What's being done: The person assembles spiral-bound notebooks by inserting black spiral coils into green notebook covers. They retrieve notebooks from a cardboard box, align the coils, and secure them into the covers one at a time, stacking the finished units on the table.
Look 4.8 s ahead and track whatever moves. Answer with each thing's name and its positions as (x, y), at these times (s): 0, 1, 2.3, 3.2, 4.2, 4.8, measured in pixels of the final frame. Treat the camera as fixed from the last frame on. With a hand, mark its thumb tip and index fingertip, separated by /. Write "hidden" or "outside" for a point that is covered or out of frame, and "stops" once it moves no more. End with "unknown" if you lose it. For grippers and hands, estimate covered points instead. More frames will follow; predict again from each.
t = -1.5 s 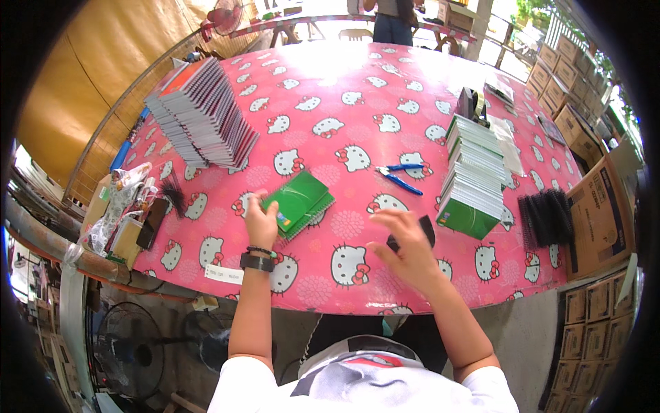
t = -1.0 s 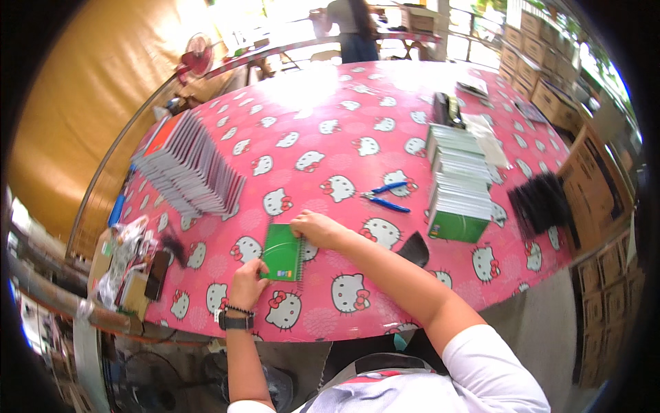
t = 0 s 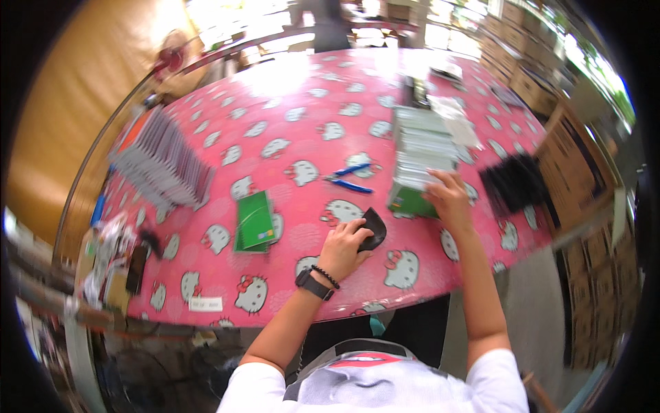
black curved rubber pad: (371, 229) (334, 220) stops
green notebook: (415, 200) (365, 255) (468, 237) (471, 252) (360, 263) (362, 259)
bundle of black spiral coils: (514, 183) (514, 183) (507, 189) (536, 218) (533, 221) (526, 222)
black spiral coil: hidden hidden hidden hidden (484, 239) (440, 245)
left hand: (366, 251)/(370, 226) (378, 257)/(385, 246) (480, 218)/(477, 207) (485, 232)/(484, 221) (360, 267)/(376, 258) (370, 263)/(381, 253)
right hand: (430, 193)/(433, 187) (449, 204)/(447, 204) (517, 167)/(532, 178) (518, 212)/(538, 202) (500, 226)/(508, 220) (443, 250)/(440, 236)

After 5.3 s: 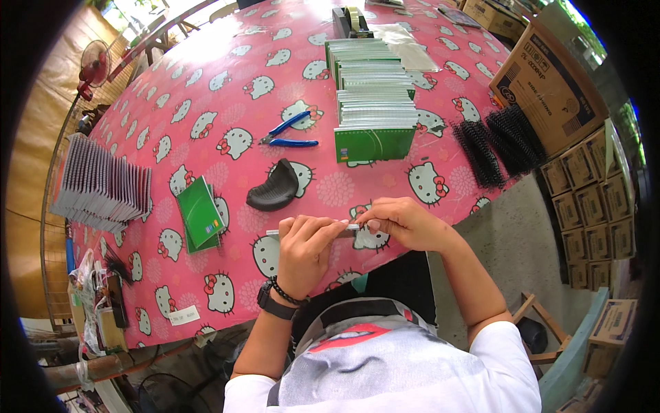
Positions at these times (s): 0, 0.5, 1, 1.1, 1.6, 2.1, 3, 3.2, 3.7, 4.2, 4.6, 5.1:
black curved rubber pad: (275, 188) (275, 188) (351, 197) (387, 210) (395, 210) (373, 242) (348, 228) (345, 222) (333, 229) (332, 211) (323, 198) (323, 198)
green notebook: (312, 230) (311, 239) (315, 246) (319, 249) (321, 246) (321, 251) (315, 246) (325, 238) (323, 238) (331, 238) (319, 242) (294, 249)
black spiral coil: (369, 220) (385, 233) (391, 243) (388, 244) (372, 247) (357, 251) (341, 246) (344, 237) (354, 241) (327, 221) (321, 228) (299, 236)
left hand: (333, 232)/(343, 222) (362, 241)/(359, 226) (362, 245)/(360, 231) (362, 245)/(361, 231) (345, 246)/(338, 239) (350, 254)/(341, 236) (325, 242)/(271, 206) (324, 246)/(302, 225) (331, 241)/(308, 225) (334, 232)/(315, 217) (325, 232)/(314, 224) (315, 235)/(298, 228)
right hand: (368, 226)/(358, 218) (337, 181)/(323, 161) (372, 210)/(367, 188) (397, 225)/(394, 200) (410, 222)/(383, 206) (387, 252)/(360, 234) (359, 237)/(337, 227) (351, 229)/(338, 219) (340, 226)/(330, 219) (326, 227)/(324, 194) (322, 233)/(327, 218) (308, 238)/(301, 225)

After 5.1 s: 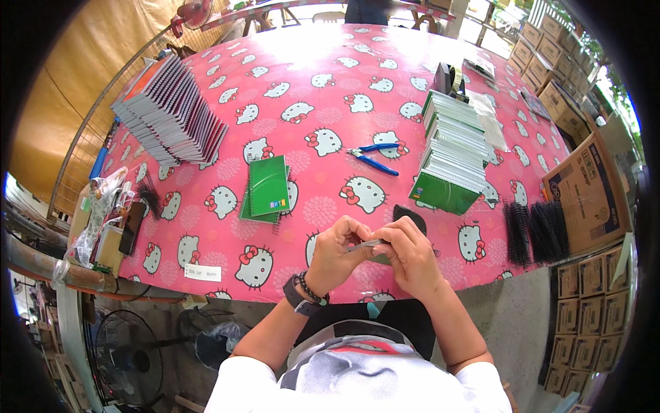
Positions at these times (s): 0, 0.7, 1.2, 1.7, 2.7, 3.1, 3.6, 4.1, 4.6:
black curved rubber pad: (409, 219) (386, 244) (346, 180) stops
green notebook: (369, 251) (277, 194) (271, 185) (266, 190) stops
green notebook: (443, 195) (443, 195) (443, 195) (431, 187) (397, 246) (399, 246) (382, 241) (376, 243) (375, 251)
bundle of black spiral coils: (536, 232) (536, 232) (536, 232) (536, 232) (536, 232) (551, 235) (539, 232) stops
black spiral coil: (367, 244) (301, 195) (289, 181) (280, 194) (281, 200) stops
black spiral coil: hidden hidden hidden hidden hidden hidden (435, 242) (428, 256) (415, 258)
left hand: (379, 248)/(366, 237) (302, 194)/(270, 159) (291, 198)/(275, 159) (287, 196)/(263, 152) (391, 249)/(403, 242) (400, 252)/(407, 244) (389, 249)/(397, 239) (390, 251)/(398, 243) (408, 270)/(411, 252)
right hand: (376, 247)/(377, 234) (393, 226)/(397, 211) (376, 213)/(380, 185) (438, 183)/(441, 168) (501, 223)/(509, 222) (528, 210)/(528, 205) (437, 246)/(436, 234) (420, 257)/(418, 246) (415, 258)/(410, 244)

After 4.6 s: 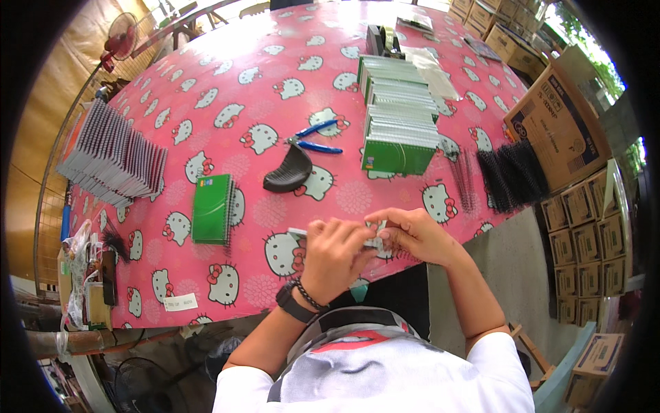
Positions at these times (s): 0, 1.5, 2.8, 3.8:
black curved rubber pad: (290, 171) (381, 242) (339, 216) (329, 197)
green notebook: (332, 240) (347, 253) (343, 240) (323, 243)
black spiral coil: (379, 235) hidden (348, 235) (321, 234)
left hand: (374, 250)/(372, 231) (364, 255)/(357, 228) (344, 246)/(321, 227) (331, 237)/(318, 227)
right hand: (379, 236)/(370, 222) (387, 239)/(377, 228) (352, 234)/(345, 217) (327, 238)/(330, 224)

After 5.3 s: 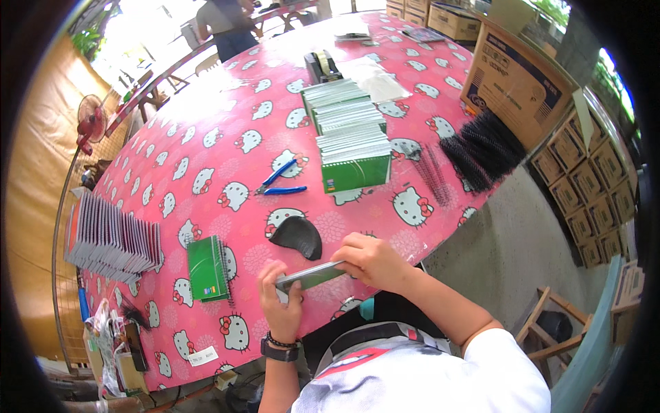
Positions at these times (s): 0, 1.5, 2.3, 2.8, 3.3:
left hand: (296, 279)/(282, 265) (317, 274)/(321, 264) (318, 271)/(311, 262) (320, 268)/(311, 263) (342, 274)/(333, 266)
right hand: (339, 270)/(337, 259) (350, 258)/(339, 253) (310, 263)/(300, 248) (261, 232)/(250, 221) (331, 232)/(331, 226)

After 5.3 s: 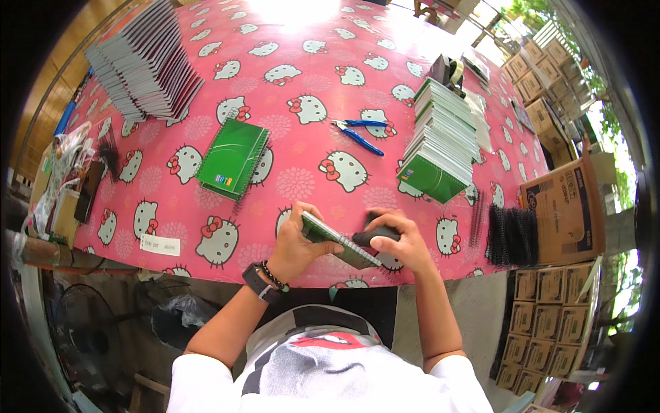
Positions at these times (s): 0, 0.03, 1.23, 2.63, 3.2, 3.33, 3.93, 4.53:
black curved rubber pad: (375, 233) (380, 232) (357, 202) (351, 210) stops
green notebook: (338, 243) (343, 245) (351, 239) (234, 158) stops
green notebook: (430, 180) (430, 180) (430, 180) (431, 176) (353, 242) (360, 241) (344, 241) (340, 241)
black spiral coil: (351, 245) (356, 246) (353, 230) (267, 174) stops
black spiral coil: hidden hidden hidden hidden (494, 224) (494, 224) (493, 207) (409, 256)
left hand: (339, 253)/(317, 214) (339, 253)/(317, 218) (344, 239)/(325, 216) (304, 132)/(302, 105) (358, 248)/(358, 227) (364, 250)/(378, 229) (349, 250)/(370, 243) (347, 250)/(364, 244)
right hand: (377, 259)/(367, 239) (376, 254)/(369, 235) (344, 220)/(352, 189) (437, 174)/(442, 167) (384, 239)/(386, 233) (382, 236)/(382, 229) (493, 200)/(496, 195) (389, 256)/(388, 245)

